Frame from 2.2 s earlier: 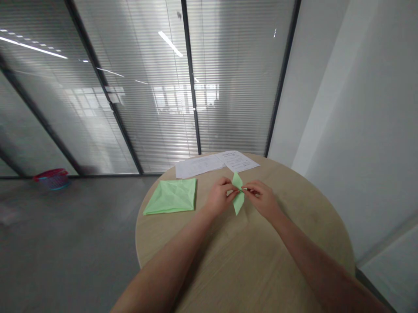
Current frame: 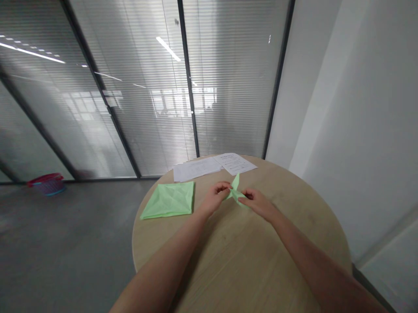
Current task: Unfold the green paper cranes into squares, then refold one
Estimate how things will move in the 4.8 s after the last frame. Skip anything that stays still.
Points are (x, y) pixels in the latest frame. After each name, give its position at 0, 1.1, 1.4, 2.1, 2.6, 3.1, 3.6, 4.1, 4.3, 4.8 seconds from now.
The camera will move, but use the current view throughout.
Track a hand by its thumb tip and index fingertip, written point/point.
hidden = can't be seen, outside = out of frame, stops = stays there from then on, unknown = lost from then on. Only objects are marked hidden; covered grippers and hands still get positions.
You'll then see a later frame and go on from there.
left hand: (232, 190)/(232, 191) (226, 186)/(228, 189) (231, 190)/(232, 194) (228, 189)/(231, 189) (235, 196)/(234, 192) (234, 197)/(236, 195) (231, 190)/(228, 188) (231, 193)/(230, 194) (231, 195)/(233, 192) (225, 190)/(223, 193)
right hand: (237, 200)/(239, 201) (242, 191)/(242, 190) (243, 192)/(238, 187) (239, 195)/(233, 190) (243, 191)/(238, 193) (240, 193)/(234, 192) (243, 189)/(239, 192) (239, 193)/(236, 195) (238, 194)/(235, 197) (243, 189)/(242, 193)

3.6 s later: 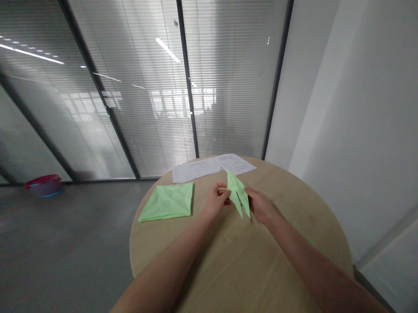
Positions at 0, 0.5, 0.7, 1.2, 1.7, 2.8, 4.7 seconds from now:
green origami paper crane: (237, 192) (236, 194) (234, 194) (234, 196) (232, 195) (245, 199) (247, 186)
left hand: (230, 191)/(227, 189) (231, 195)/(229, 195) (230, 196)/(233, 193) (225, 191)/(223, 194) (219, 186)/(220, 189) (237, 197)/(241, 187) (233, 197)/(238, 192)
right hand: (243, 190)/(239, 193) (239, 194)/(236, 197) (237, 196)/(235, 198) (243, 190)/(242, 194) (244, 191)/(245, 196) (248, 192)/(246, 182) unknown

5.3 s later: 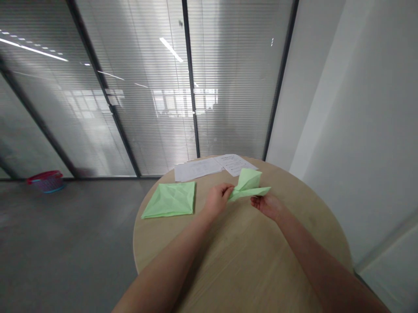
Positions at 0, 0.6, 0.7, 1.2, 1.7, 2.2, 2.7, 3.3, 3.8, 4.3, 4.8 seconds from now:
green origami paper crane: (248, 185) (246, 187) (246, 186) (246, 187) (245, 187) (243, 186) (243, 186) (245, 185) (247, 197) (249, 191) (243, 186)
left hand: (231, 189)/(235, 190) (231, 189)/(227, 193) (228, 190)/(226, 192) (227, 191)/(235, 187) (232, 194)/(234, 186) (234, 194)/(232, 185) (232, 193)/(233, 184) (225, 193)/(230, 193) (229, 198)/(236, 195) (230, 190)/(233, 192) (228, 186)/(227, 187)
right hand: (252, 190)/(253, 190) (250, 192)/(250, 189) (249, 193)/(249, 190) (249, 192)/(248, 190) (247, 194)/(246, 189) (245, 193)/(245, 190) (240, 196)/(241, 195) (244, 196)/(245, 195) (246, 193)/(243, 193) unknown

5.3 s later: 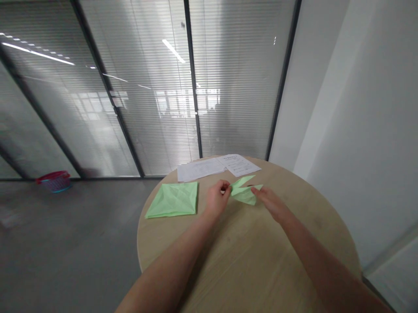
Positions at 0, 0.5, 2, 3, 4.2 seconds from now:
green origami paper crane: (244, 191) (243, 192) (253, 198) (249, 197) (240, 183)
left hand: (230, 188)/(230, 189) (227, 187)/(229, 188) (238, 201)/(241, 196) (230, 192)/(235, 184) (222, 181)/(222, 187)
right hand: (251, 189)/(246, 189) (247, 201)/(243, 192) (257, 205)/(257, 200) (251, 206)/(247, 198) (265, 197)/(258, 193)

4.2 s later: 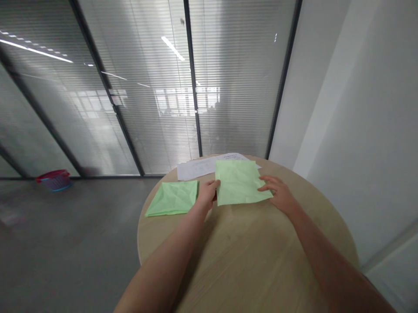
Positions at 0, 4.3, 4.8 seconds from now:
green origami paper crane: (240, 182) (178, 197) (171, 199)
left hand: (222, 180)/(222, 186) (160, 193)/(159, 189) (218, 194)/(223, 194)

